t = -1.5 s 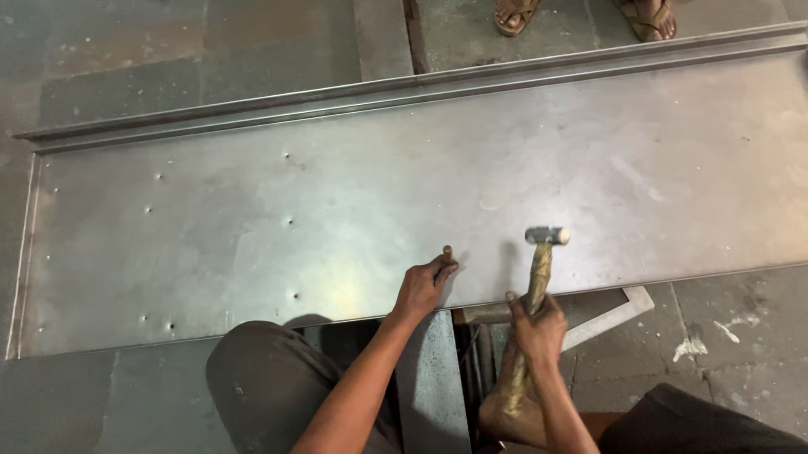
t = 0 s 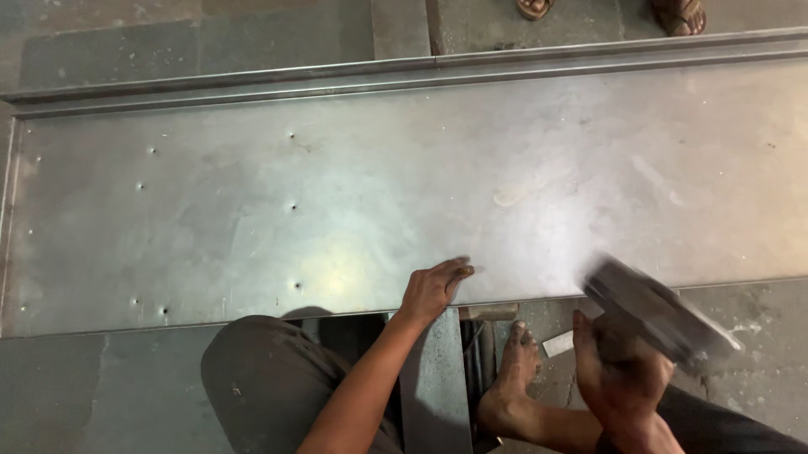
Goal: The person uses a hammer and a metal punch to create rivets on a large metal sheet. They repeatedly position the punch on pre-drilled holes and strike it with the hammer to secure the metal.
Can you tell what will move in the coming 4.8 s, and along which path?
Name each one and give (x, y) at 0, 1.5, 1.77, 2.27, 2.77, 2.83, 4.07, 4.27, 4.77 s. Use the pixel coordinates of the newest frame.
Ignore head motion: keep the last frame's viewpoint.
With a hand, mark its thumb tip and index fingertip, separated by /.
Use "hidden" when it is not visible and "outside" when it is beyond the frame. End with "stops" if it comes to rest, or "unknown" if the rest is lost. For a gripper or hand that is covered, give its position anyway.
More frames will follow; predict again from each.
wooden-handled sledge hammer: (644, 330) (538, 258) (539, 255) (553, 234) (529, 194) (502, 202) (536, 210) (497, 210) (518, 256)
small metal punch: (463, 271) (437, 222) (442, 180) (444, 177) (458, 189) (456, 188) (456, 198) (457, 200) (449, 202)
left hand: (465, 274)/(470, 269) (449, 219)/(451, 217) (450, 186)/(443, 182) (451, 192)/(449, 190) (457, 195)/(455, 194) (457, 194)/(455, 193) (460, 201)/(460, 197) stops
right hand: (574, 325)/(592, 316) (543, 302)/(559, 299) (539, 302)/(556, 296) (550, 280)/(568, 272) (563, 238)/(558, 240) (533, 238)/(537, 236) (522, 240)/(538, 234) (514, 249)/(528, 246) (515, 288)/(530, 292)

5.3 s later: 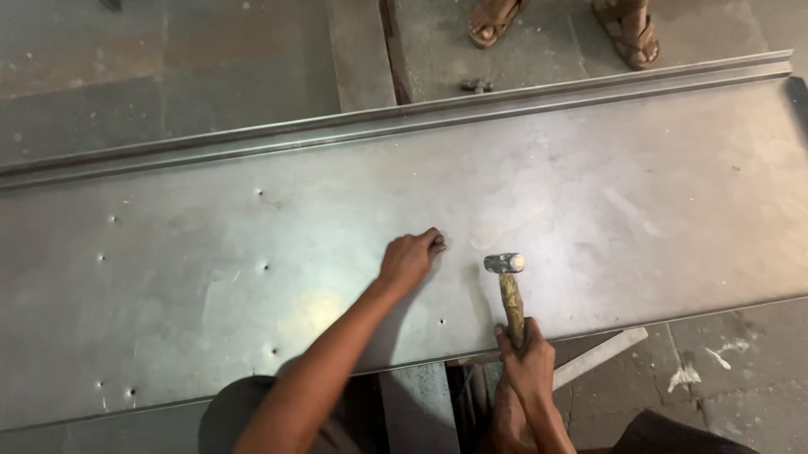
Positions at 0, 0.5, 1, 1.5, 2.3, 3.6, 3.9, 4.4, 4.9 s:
wooden-handled sledge hammer: (510, 294) (511, 268) (515, 231) (496, 154) (613, 110) (464, 351) (471, 348) (476, 355) (511, 255)
small metal punch: (437, 243) (410, 163) (417, 158) (431, 163) (428, 172) (418, 181) (438, 182) (397, 136) (405, 136)
left hand: (444, 245)/(439, 242) (418, 165)/(409, 161) (425, 170)/(421, 170) (429, 174)/(426, 175) (433, 178)/(428, 178) (428, 177)/(424, 177) (442, 181)/(436, 179) (408, 134)/(401, 130) (417, 146)/(410, 147)
right hand: (503, 329)/(518, 338) (497, 306)/(511, 316) (511, 268)/(527, 271) (502, 189)/(517, 185) (538, 173)/(556, 177) (490, 374)/(491, 351) (497, 379)/(495, 355) (493, 383)/(496, 360) (506, 296)/(526, 293)

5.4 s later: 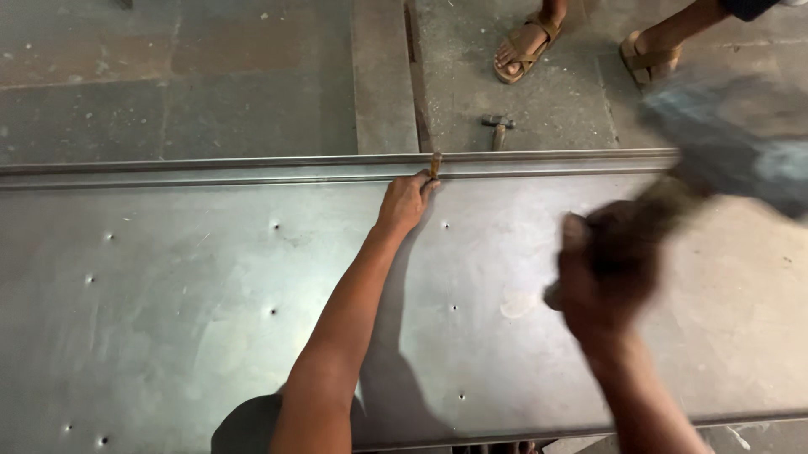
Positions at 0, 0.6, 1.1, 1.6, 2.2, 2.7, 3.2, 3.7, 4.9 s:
wooden-handled sledge hammer: (682, 189) (634, 110) (488, 161) (491, 167) (516, 178) (478, 208) hidden hidden outside
small metal punch: (434, 168) (426, 176) (436, 178) (437, 180) (436, 182) (434, 193) (429, 180) (416, 162) hidden
large flanged metal sheet: (444, 299) (444, 299) (444, 299) (444, 299) (444, 299) (444, 299) (444, 299) (434, 308) (349, 290)
left hand: (437, 184)/(430, 182) (434, 187)/(427, 184) (433, 193)/(431, 186) (435, 192)/(429, 188) (433, 193)/(430, 189) (433, 199)/(428, 193) (442, 181)/(428, 182) (432, 157)/(423, 160) (138, 421)/(134, 422)
right hand: (555, 227)/(577, 220) (579, 191)/(607, 185) (503, 218)/(524, 207) (506, 220)/(526, 213) (490, 220)/(509, 216) (486, 256)/(501, 241) (531, 419)/(541, 416) (649, 417)/(624, 410) (593, 378)/(576, 376)

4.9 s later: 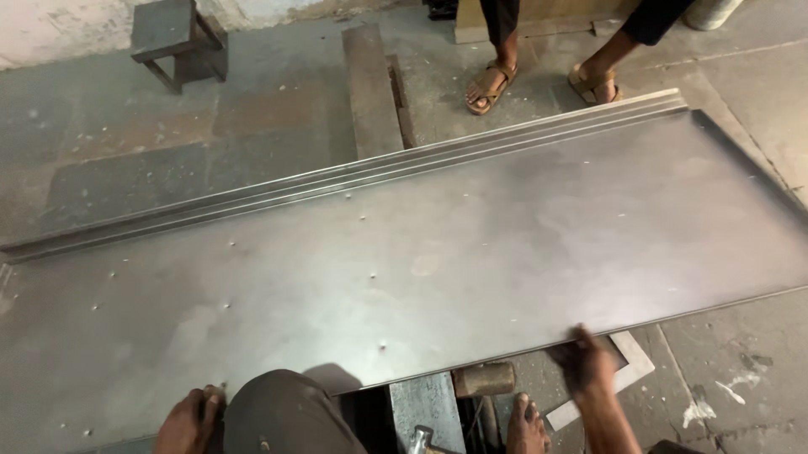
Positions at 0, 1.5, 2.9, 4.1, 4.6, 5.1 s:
wooden-handled sledge hammer: (427, 445) (427, 445) (708, 435) (516, 348) (529, 330) (538, 325)
small metal punch: hidden (443, 316) (463, 332) (463, 335) (457, 332) (438, 256)
large flanged metal sheet: (372, 267) (324, 284) stops
left hand: (213, 394)/(208, 399) (452, 320)/(448, 322) (465, 335)/(464, 331) (473, 338)/(464, 337) (466, 328)/(464, 324) (446, 259)/(441, 264)
right hand: (583, 328)/(570, 329) (490, 391)/(483, 395) (566, 388)/(567, 371) (533, 389)/(539, 379) (539, 377)/(550, 368) (541, 373)/(555, 370)

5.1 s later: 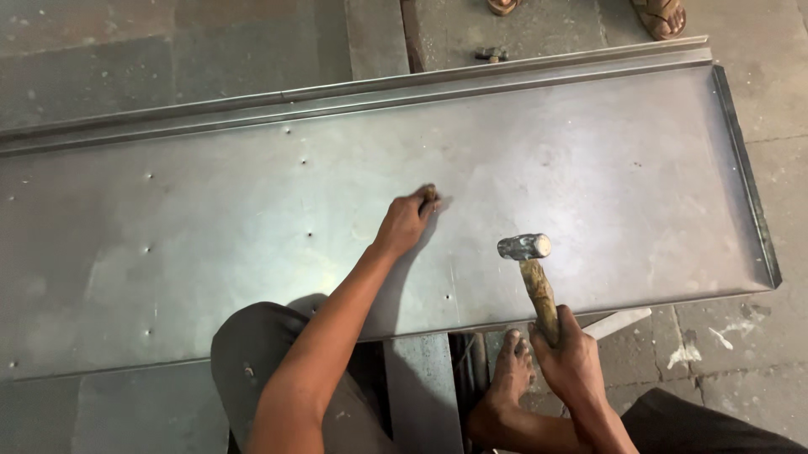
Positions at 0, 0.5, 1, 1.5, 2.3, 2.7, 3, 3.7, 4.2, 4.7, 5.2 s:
wooden-handled sledge hammer: (535, 279) (710, 216) (642, 186) (578, 215) (489, 261) (491, 276) (496, 273) (497, 259) (581, 55) (431, 3) (447, 53)
small metal punch: (429, 198) (433, 194) (438, 206) (438, 207) (429, 207) (425, 206) (421, 202) (421, 131) (413, 126) (419, 136) (415, 141)
left hand: (438, 202)/(432, 206) (440, 204)/(433, 210) (442, 210)/(437, 212) (442, 212)/(441, 207) (442, 213)/(433, 202) (436, 209)/(436, 206) (436, 197)/(433, 194) (423, 141)/(418, 139) (420, 137)/(418, 139) (424, 142)/(421, 144) (418, 145)/(415, 141)
right hand: (534, 329)/(549, 324) (601, 260)/(618, 263) (570, 225)/(587, 232) (521, 238)/(537, 238) (498, 294)/(509, 292) (492, 305)/(507, 307) (493, 306)/(507, 310) (492, 298)/(504, 303) (567, 164)/(581, 157) (502, 123)/(523, 125) (493, 150)/(509, 152)

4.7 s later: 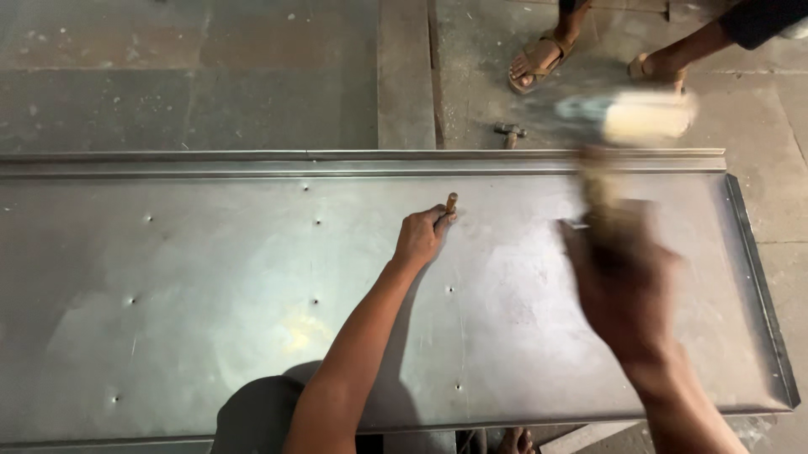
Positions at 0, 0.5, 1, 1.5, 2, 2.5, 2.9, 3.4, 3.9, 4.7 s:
wooden-handled sledge hammer: (603, 177) (577, 202) (547, 212) (490, 234) (474, 351) outside outside stops
small metal punch: (451, 206) (447, 210) (450, 209) (448, 219) (452, 211) (446, 228) (360, 236) hidden hidden hidden
large flanged metal sheet: (308, 293) (308, 293) (308, 293) (308, 293) (308, 293) (308, 293) (312, 314) (374, 283) (341, 286) (282, 267)
left hand: (456, 213)/(450, 213) (450, 216)/(446, 211) (452, 218)/(448, 211) (453, 227)/(446, 215) (462, 216)/(450, 214) (449, 212)/(440, 213) (372, 250)/(353, 248) outside (168, 448)/(179, 428) outside
right hand: (568, 233)/(589, 238) (546, 251)/(563, 255) (511, 256)/(530, 250) (496, 275)/(507, 261) (500, 434)/(517, 415) (593, 435)/(586, 433) (694, 426)/(670, 428) (612, 349)/(597, 359) (586, 331)/(573, 345) (612, 394)/(590, 403)

